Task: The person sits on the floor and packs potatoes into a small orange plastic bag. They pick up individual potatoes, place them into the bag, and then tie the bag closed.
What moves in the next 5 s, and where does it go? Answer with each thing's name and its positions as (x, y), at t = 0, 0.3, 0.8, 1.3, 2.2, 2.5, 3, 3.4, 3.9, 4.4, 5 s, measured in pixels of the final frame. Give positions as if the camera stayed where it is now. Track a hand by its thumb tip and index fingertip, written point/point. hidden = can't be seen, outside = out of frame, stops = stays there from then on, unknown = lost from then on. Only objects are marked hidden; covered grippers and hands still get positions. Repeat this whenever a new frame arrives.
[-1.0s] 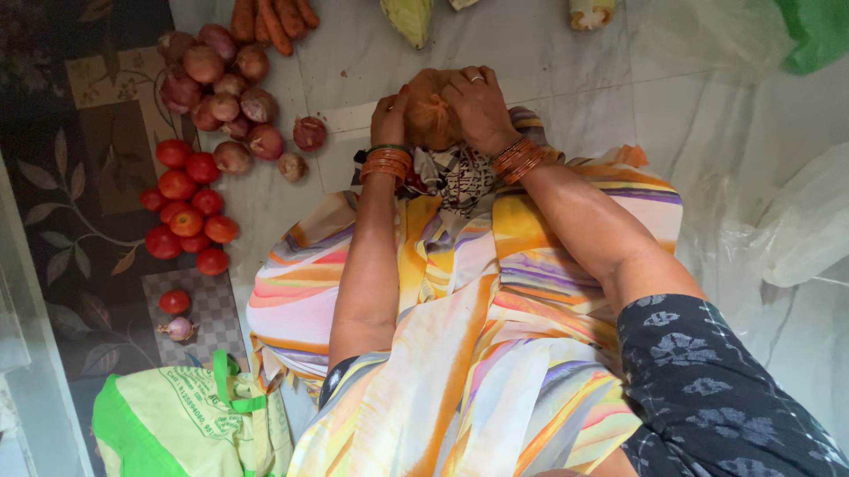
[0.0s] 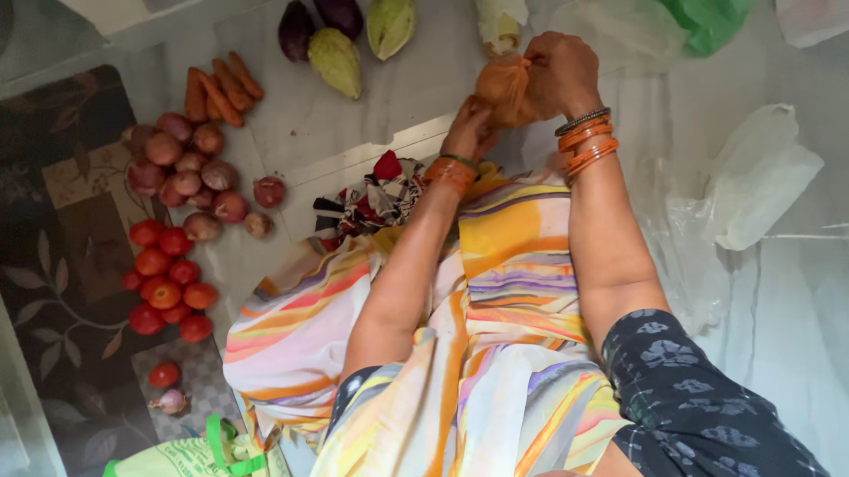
orange plastic bag of potatoes: (508, 90) (531, 77) (525, 73) (512, 74) (543, 80) (537, 77) stops
small translucent plastic bag: (621, 33) (621, 33) (621, 33) (621, 33) (621, 33) (621, 33) (621, 33) (652, 23) (529, 56) (361, 100) (331, 153)
black, white and red patterned cloth: (375, 199) (375, 199) (375, 199) (375, 199) (375, 199) (375, 199) (386, 206) (378, 212) (386, 217) (379, 229) (379, 229)
left hand: (488, 109)/(478, 91) (532, 104)/(508, 84) (529, 119)/(531, 99) outside (416, 288)/(382, 239) (392, 203)/(353, 171) (406, 203)/(407, 197) (406, 211)/(407, 193) (413, 210)/(411, 188) (367, 191)/(353, 181) (348, 205)/(346, 202)
right hand: (525, 62)/(527, 55) (563, 45)/(560, 43) (559, 57)/(557, 53) (531, 65)/(538, 55) (459, 97)/(471, 70) (465, 114)/(469, 88) (431, 158)/(423, 128) (546, 46)/(560, 3) outside (412, 117)/(397, 81) (369, 153)/(350, 125)

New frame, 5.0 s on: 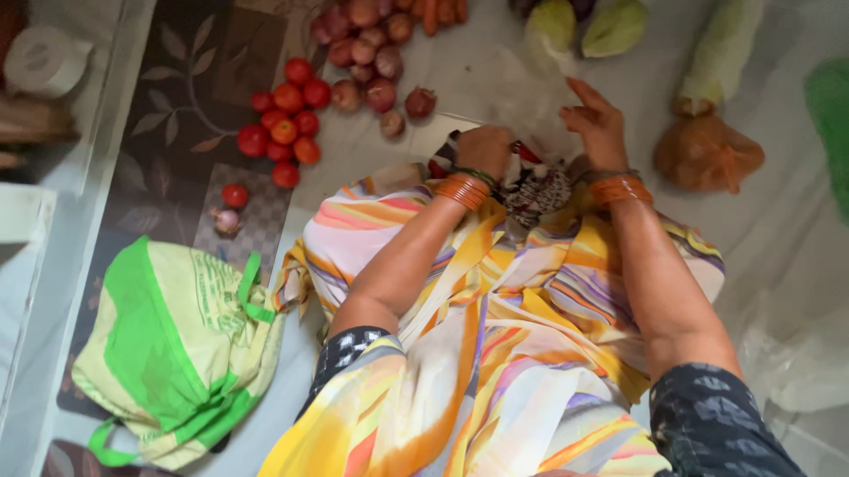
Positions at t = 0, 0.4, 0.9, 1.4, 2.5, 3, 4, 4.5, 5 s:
small translucent plastic bag: (533, 95) (533, 119) (529, 111) (535, 132) (526, 116) (524, 102) (532, 106) (526, 117) (526, 117)
black, white and red patterned cloth: (520, 179) (520, 179) (520, 179) (520, 179) (520, 179) (520, 179) (520, 179) (520, 179) (493, 179)
left hand: (506, 147)/(504, 143) (521, 113)/(519, 103) (493, 118)/(479, 123) (520, 183)/(519, 186) (508, 129)/(515, 98) (509, 149)/(518, 114) (511, 147)/(528, 111) (548, 154)/(547, 148) (541, 227)/(533, 218)
right hand: (564, 116)/(566, 84) (552, 118)/(541, 101) (556, 124)/(564, 106) (537, 150)/(545, 125) (529, 146)/(528, 136) (539, 148)/(544, 139) (535, 141)/(532, 119) (589, 140)/(584, 130) (546, 208)/(547, 203)

